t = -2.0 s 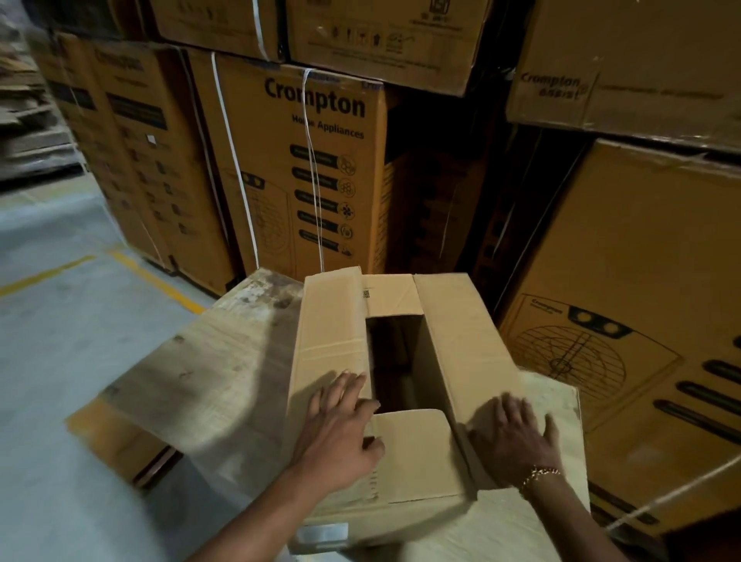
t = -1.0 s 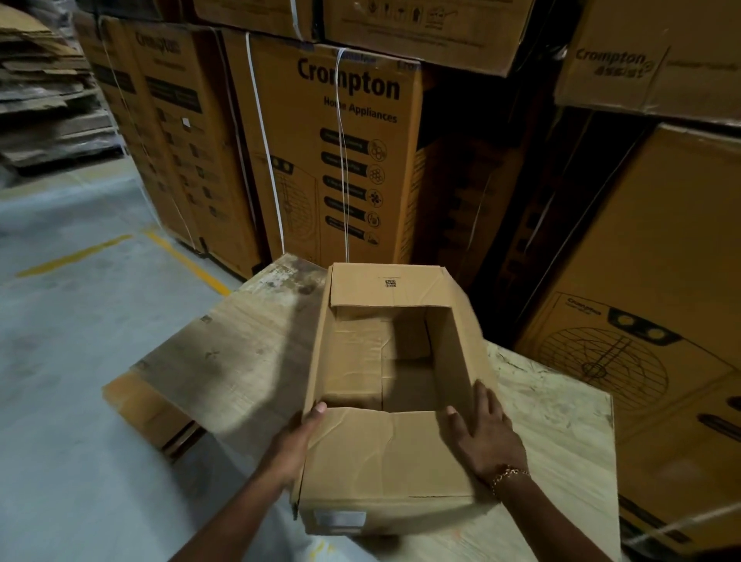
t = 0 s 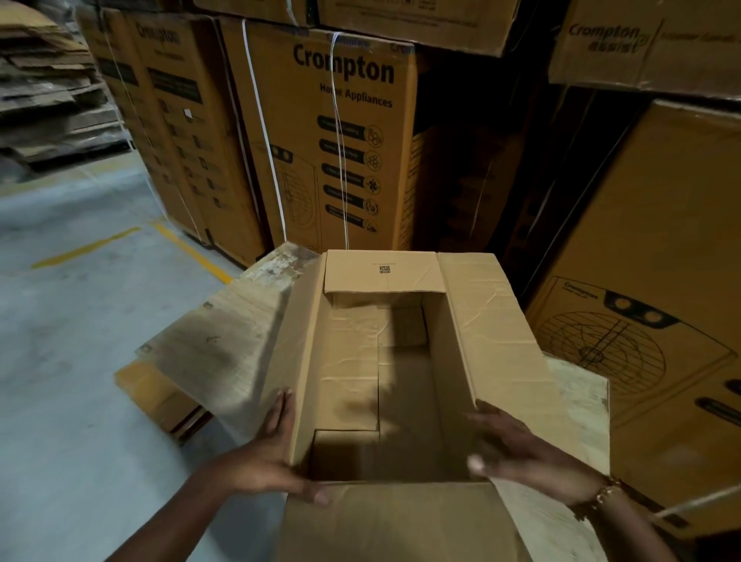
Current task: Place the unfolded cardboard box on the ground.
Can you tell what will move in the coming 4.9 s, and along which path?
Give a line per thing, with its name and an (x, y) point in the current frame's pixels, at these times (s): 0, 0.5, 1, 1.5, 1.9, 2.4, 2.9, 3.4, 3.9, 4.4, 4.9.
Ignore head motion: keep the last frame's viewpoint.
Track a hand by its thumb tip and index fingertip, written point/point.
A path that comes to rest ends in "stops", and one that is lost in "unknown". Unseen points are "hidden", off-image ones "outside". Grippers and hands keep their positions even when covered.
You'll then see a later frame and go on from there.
tan Mi cardboard box with orange tape: (388, 382) (384, 379) (384, 377) (380, 373) (382, 378) (384, 362) (388, 374) (388, 372) (390, 362) (388, 372) (443, 357)
left hand: (325, 499)/(288, 387) (325, 498)/(294, 387) (320, 493)/(297, 380) (331, 372)/(297, 324) (323, 325)/(307, 291) (317, 325)/(304, 291) (320, 326)/(308, 291) (322, 328)/(309, 293) (331, 337)/(311, 313) (299, 438)/(300, 404) (374, 435)/(370, 410)
right hand: (470, 469)/(453, 420) (432, 509)/(477, 395) (421, 505)/(473, 396) (393, 367)/(416, 335) (406, 296)/(398, 307) (387, 250)/(406, 226) (408, 271)/(411, 248) (417, 273)/(422, 247) (455, 378)/(475, 337) (474, 470)/(460, 426) (496, 413)/(523, 379)

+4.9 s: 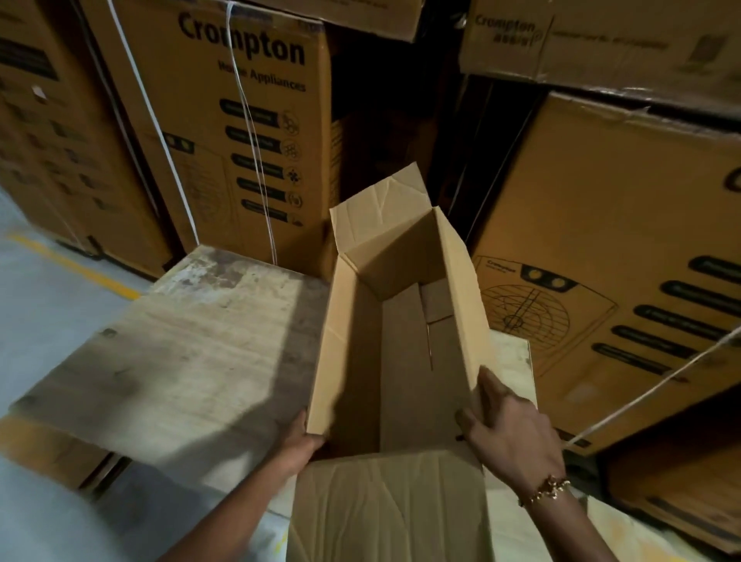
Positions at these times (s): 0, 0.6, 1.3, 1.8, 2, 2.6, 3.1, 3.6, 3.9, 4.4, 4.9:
tan Mi cardboard box with orange tape: (396, 353) (301, 338) (323, 322) (294, 352) (302, 352) (297, 352) (301, 355) (291, 373) (292, 382) (308, 359) (285, 330)
left hand: (336, 444)/(326, 419) (283, 389)/(292, 370) (267, 332)/(280, 343) (163, 391)/(197, 389) (139, 379)/(172, 400) (266, 439)/(291, 352) (268, 439)/(289, 344) (252, 506)/(239, 453) (216, 505)/(204, 483) (242, 413)/(208, 396) (190, 302)/(202, 316)
right hand: (458, 404)/(476, 365) (286, 375)/(304, 355) (353, 397)/(404, 353) (213, 399)/(267, 341) (222, 401)/(253, 356) (285, 359)/(354, 336) (340, 325)/(353, 331) (385, 354)/(380, 356) (398, 401)/(397, 381) (402, 432)/(412, 426) (370, 395)/(376, 384)

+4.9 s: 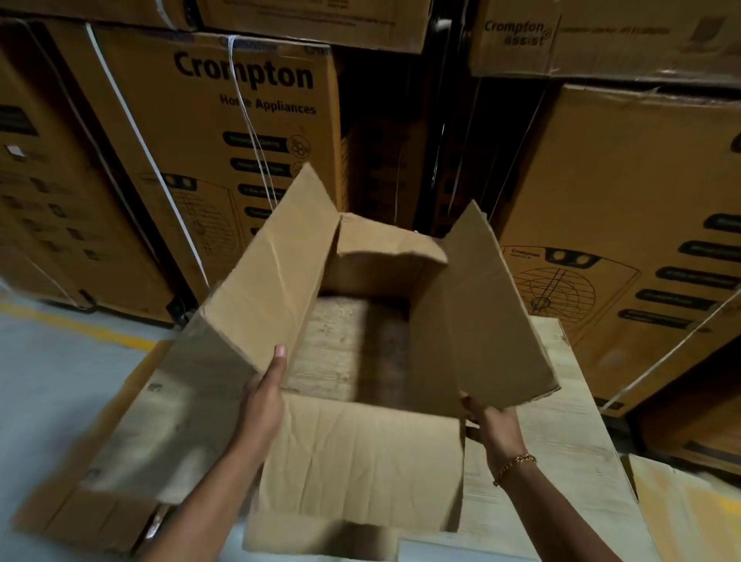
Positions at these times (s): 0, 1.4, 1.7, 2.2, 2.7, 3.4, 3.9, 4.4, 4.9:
tan Mi cardboard box with orange tape: (370, 353) (373, 412) (363, 456) (349, 454) (346, 453) (253, 481) outside outside outside
left hand: (284, 344)/(290, 355) (236, 551)/(271, 458) outside/(274, 542) (224, 558)/(200, 516) (216, 484)/(196, 495) outside outside outside outside
right hand: (460, 401)/(462, 389) (511, 525)/(513, 516) outside outside outside outside (69, 530)/(117, 551) outside outside/(20, 463)

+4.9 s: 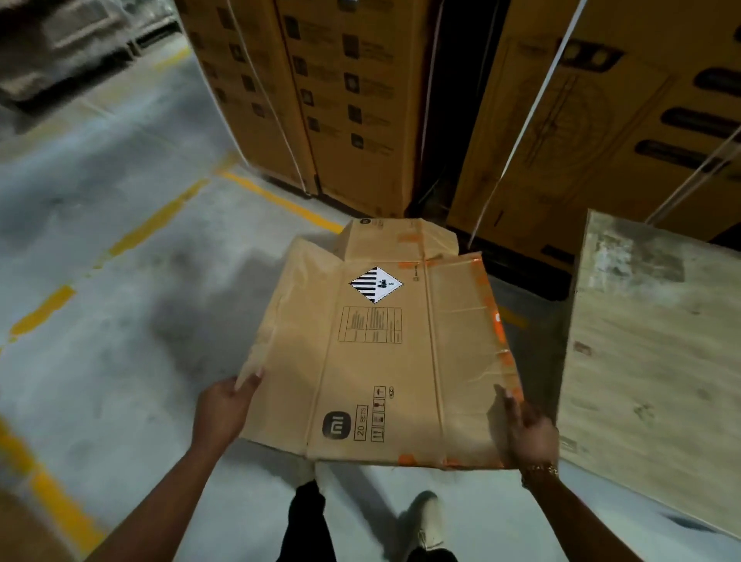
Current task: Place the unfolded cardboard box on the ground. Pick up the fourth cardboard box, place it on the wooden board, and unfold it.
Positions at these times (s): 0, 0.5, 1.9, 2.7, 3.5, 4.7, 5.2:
tan Mi cardboard box with orange tape: (376, 345) (376, 321) (371, 397) stops
left hand: (261, 369)/(255, 397) (290, 305)/(276, 323) (371, 274)/(379, 249) outside outside outside outside
right hand: (513, 384)/(508, 416) (447, 364)/(443, 388) (434, 339)/(467, 347) outside outside outside outside

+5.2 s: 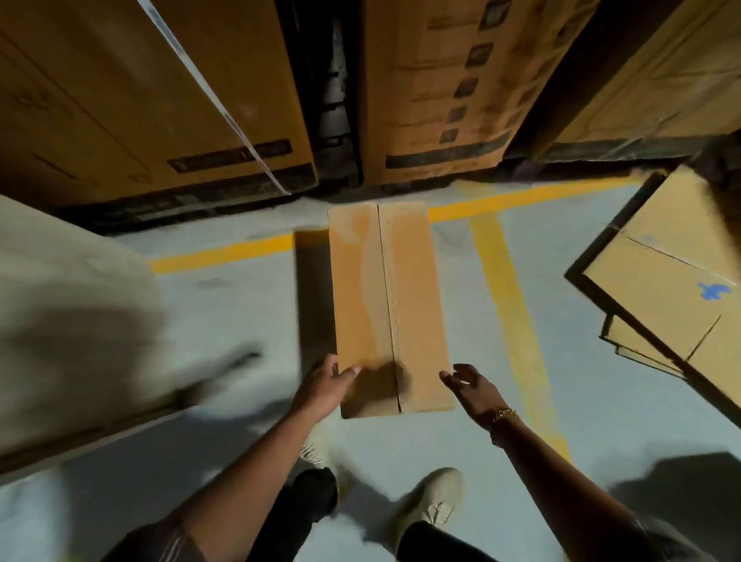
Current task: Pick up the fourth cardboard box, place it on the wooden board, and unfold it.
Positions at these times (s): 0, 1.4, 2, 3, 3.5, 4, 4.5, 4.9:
long orange-brown cardboard box: (389, 308) outside hidden outside outside outside outside outside

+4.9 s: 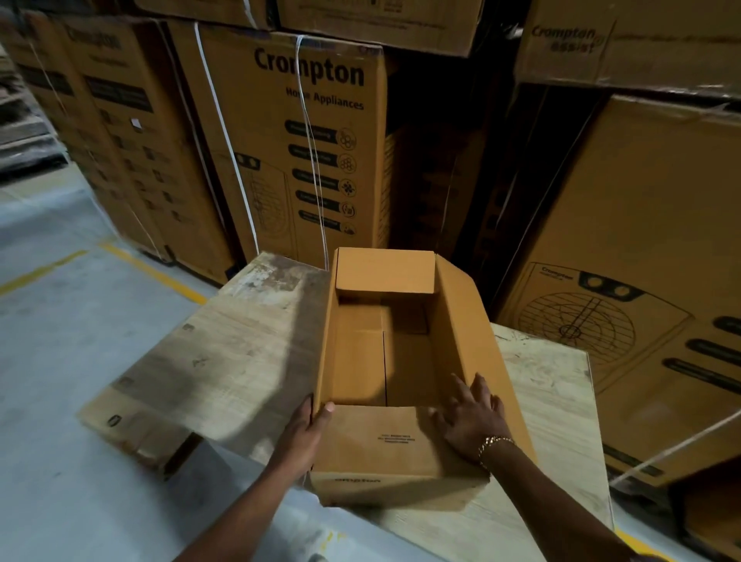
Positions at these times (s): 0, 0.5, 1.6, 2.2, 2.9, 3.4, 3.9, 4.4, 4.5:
long orange-brown cardboard box: (391, 377) (392, 385) (382, 379) (393, 363) (390, 369) (385, 376) (386, 395) (398, 371) (383, 358)
left hand: (330, 398)/(320, 393) (345, 474)/(319, 404) (342, 407)/(304, 360) (340, 336)/(320, 294) (328, 338)/(317, 295) (336, 335)/(318, 294) (311, 468)/(301, 432) (333, 428)/(339, 422) (318, 417)/(320, 417)
right hand: (431, 411)/(443, 401) (475, 466)/(477, 411) (430, 414)/(461, 370) (403, 279)/(399, 279) (409, 265)/(416, 257) (435, 342)/(450, 309) (464, 483)/(466, 444) (405, 409)/(442, 379) (354, 391)/(395, 359)

